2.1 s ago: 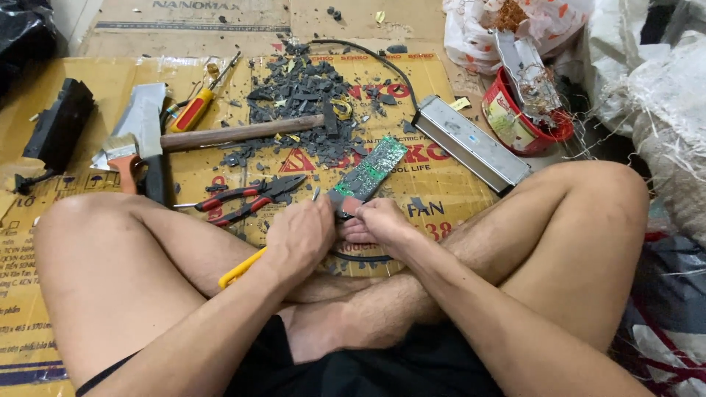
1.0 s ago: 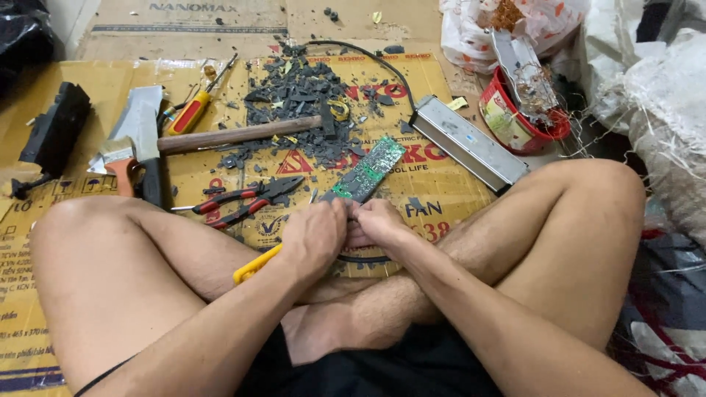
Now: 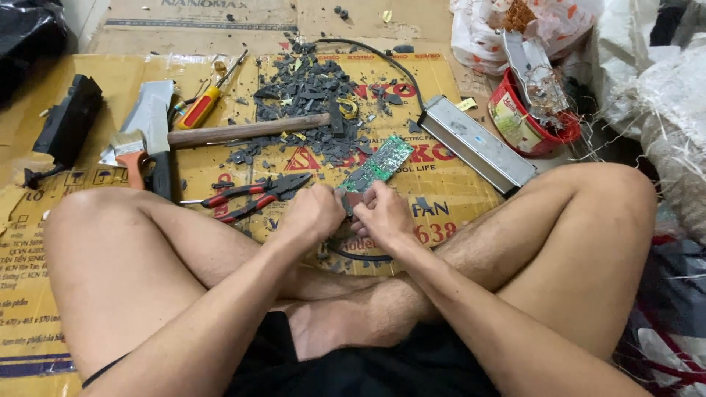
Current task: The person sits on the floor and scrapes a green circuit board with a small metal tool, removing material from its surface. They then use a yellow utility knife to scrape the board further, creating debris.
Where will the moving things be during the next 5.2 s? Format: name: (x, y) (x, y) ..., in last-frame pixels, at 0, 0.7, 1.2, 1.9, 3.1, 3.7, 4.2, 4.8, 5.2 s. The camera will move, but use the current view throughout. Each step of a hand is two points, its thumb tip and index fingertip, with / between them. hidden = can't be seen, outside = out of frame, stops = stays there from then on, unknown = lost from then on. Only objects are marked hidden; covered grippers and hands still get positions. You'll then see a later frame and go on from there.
yellow-handled knife: hidden hidden hidden hidden (262, 250) (268, 263) stops
left hand: (339, 195)/(330, 213) (347, 196)/(335, 209) (335, 204)/(325, 217) (347, 192)/(338, 202) (331, 199)/(327, 213) (334, 211)/(331, 193) (344, 211)/(342, 221) (340, 209)/(346, 228) (343, 209)/(337, 215)
right hand: (353, 211)/(358, 210) (355, 211)/(356, 209) (365, 197)/(363, 198) (360, 200)/(364, 198) (363, 206)/(361, 205) (353, 206)/(359, 208) (360, 208)/(359, 207) (361, 211)/(362, 206) (353, 208)/(363, 208)

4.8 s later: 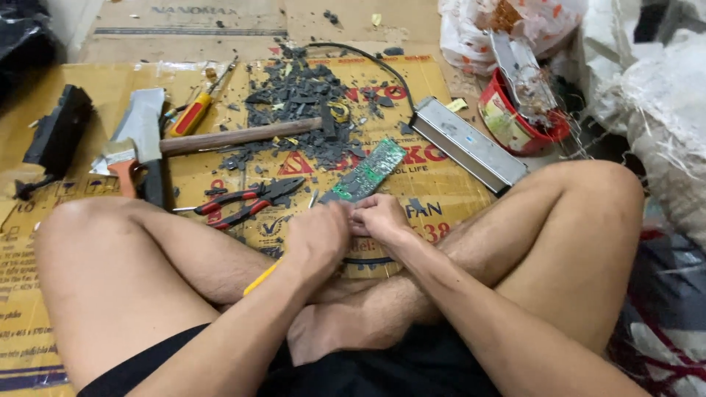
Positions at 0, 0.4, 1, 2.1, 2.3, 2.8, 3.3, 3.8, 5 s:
yellow-handled knife: (268, 273) (265, 271) (270, 249) (258, 250) (260, 254) (264, 245) (247, 258) (216, 255) (236, 261)
left hand: (331, 212)/(338, 230) (334, 211)/(328, 218) (331, 207)/(331, 218) (324, 208)/(323, 222) (326, 211)/(324, 227) (331, 209)/(330, 227) (311, 216)/(310, 226) (290, 214)/(285, 226) (302, 216)/(303, 226)
right hand: (352, 213)/(353, 208) (344, 211)/(354, 210) (341, 213)/(335, 229) (344, 215)/(338, 230) (344, 215)/(340, 230) (342, 215)/(340, 234) (343, 218)/(337, 232) (349, 206)/(347, 214) (329, 217)/(337, 208)

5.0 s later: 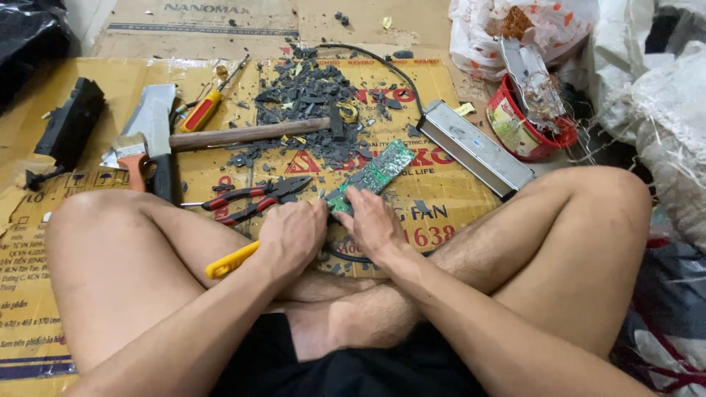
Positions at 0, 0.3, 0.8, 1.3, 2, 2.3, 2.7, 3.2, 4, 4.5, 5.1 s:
green circuit board: (372, 176) (374, 176) (373, 175) (374, 174) (370, 174) (373, 176) (374, 173) (375, 176) (372, 178) (371, 176) (371, 211)
yellow-handled knife: (246, 254) (249, 254) (255, 249) (264, 252) (256, 260) hidden hidden hidden hidden hidden (258, 184)
small green circuit board fragment: (340, 204) (340, 203) (343, 204) (345, 206) (342, 204) (354, 191) (345, 205) (346, 198) (523, 102) hidden hidden
left hand: (313, 212)/(312, 222) (313, 210)/(311, 218) (319, 204)/(317, 217) (328, 204)/(327, 221) (323, 212)/(320, 228) (316, 219)/(299, 226) (338, 187)/(328, 195) (343, 190)/(338, 199) (317, 215)/(310, 210) (305, 221)/(304, 211) (306, 218)/(296, 214)
right hand: (339, 215)/(347, 206) (339, 214)/(339, 187) (344, 217)/(350, 203) (346, 216)/(349, 205) (340, 217)/(348, 206) (341, 203)/(346, 213) (339, 222)/(332, 221) (346, 203)/(344, 202) (530, 101)/(519, 106) (363, 208)/(345, 183) (354, 235)/(358, 201)

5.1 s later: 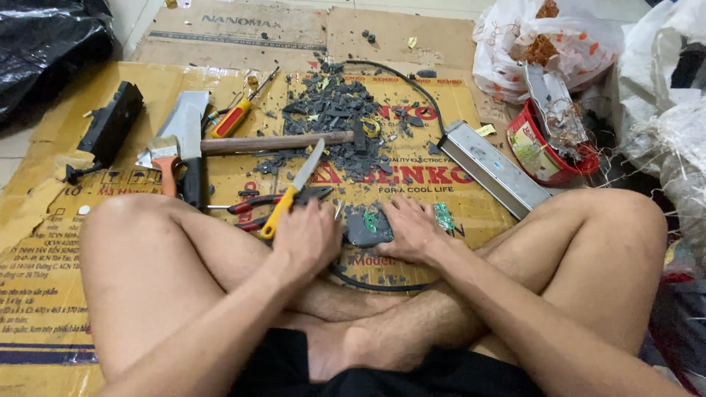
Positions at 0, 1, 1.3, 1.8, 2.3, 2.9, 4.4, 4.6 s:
green circuit board: (398, 224) (405, 231) (406, 231) (409, 235) (404, 232) (405, 232) (404, 238) (404, 240)
yellow-handled knife: (292, 191) (308, 202) stops
short black cable: (362, 286) (381, 289) (376, 288) (380, 291) (380, 288) (383, 287) (373, 294) (369, 298)
left hand: (334, 226)/(324, 222) (351, 251)/(349, 256) (352, 251)/(347, 250) (360, 252)/(356, 251) (358, 241)/(360, 239) (366, 230)/(370, 227) (343, 252)/(344, 247) (345, 249)/(339, 249)
right hand: (379, 246)/(384, 213) (360, 245)/(370, 215) (359, 248)/(372, 218) (364, 246)/(373, 222) (362, 240)/(374, 218) (360, 240)/(375, 215) (352, 252)/(368, 220) (350, 254)/(365, 222)

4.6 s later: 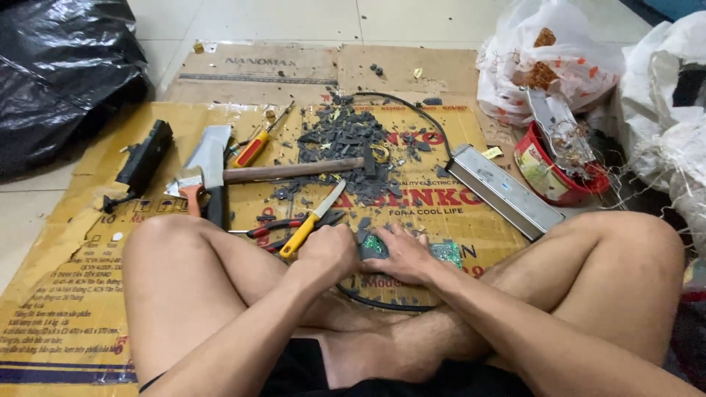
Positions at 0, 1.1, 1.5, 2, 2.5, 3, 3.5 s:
green circuit board: (409, 250) (409, 250) (407, 248) (408, 252) (388, 249) (391, 262) (390, 261)
short black cable: (376, 304) (377, 301) (373, 301) (381, 300) (386, 294) (344, 234) (343, 232)
left hand: (353, 259)/(347, 259) (345, 246)/(352, 241) (349, 257)/(348, 255) (351, 253)/(357, 255) (366, 251)/(366, 258) (370, 252)/(369, 259) (385, 246)/(376, 240)
right hand: (358, 265)/(372, 234) (361, 237)/(376, 238) (359, 254)/(371, 235) (365, 251)/(377, 239) (367, 259)/(391, 246) (394, 235)/(391, 251) (395, 250)/(398, 245)

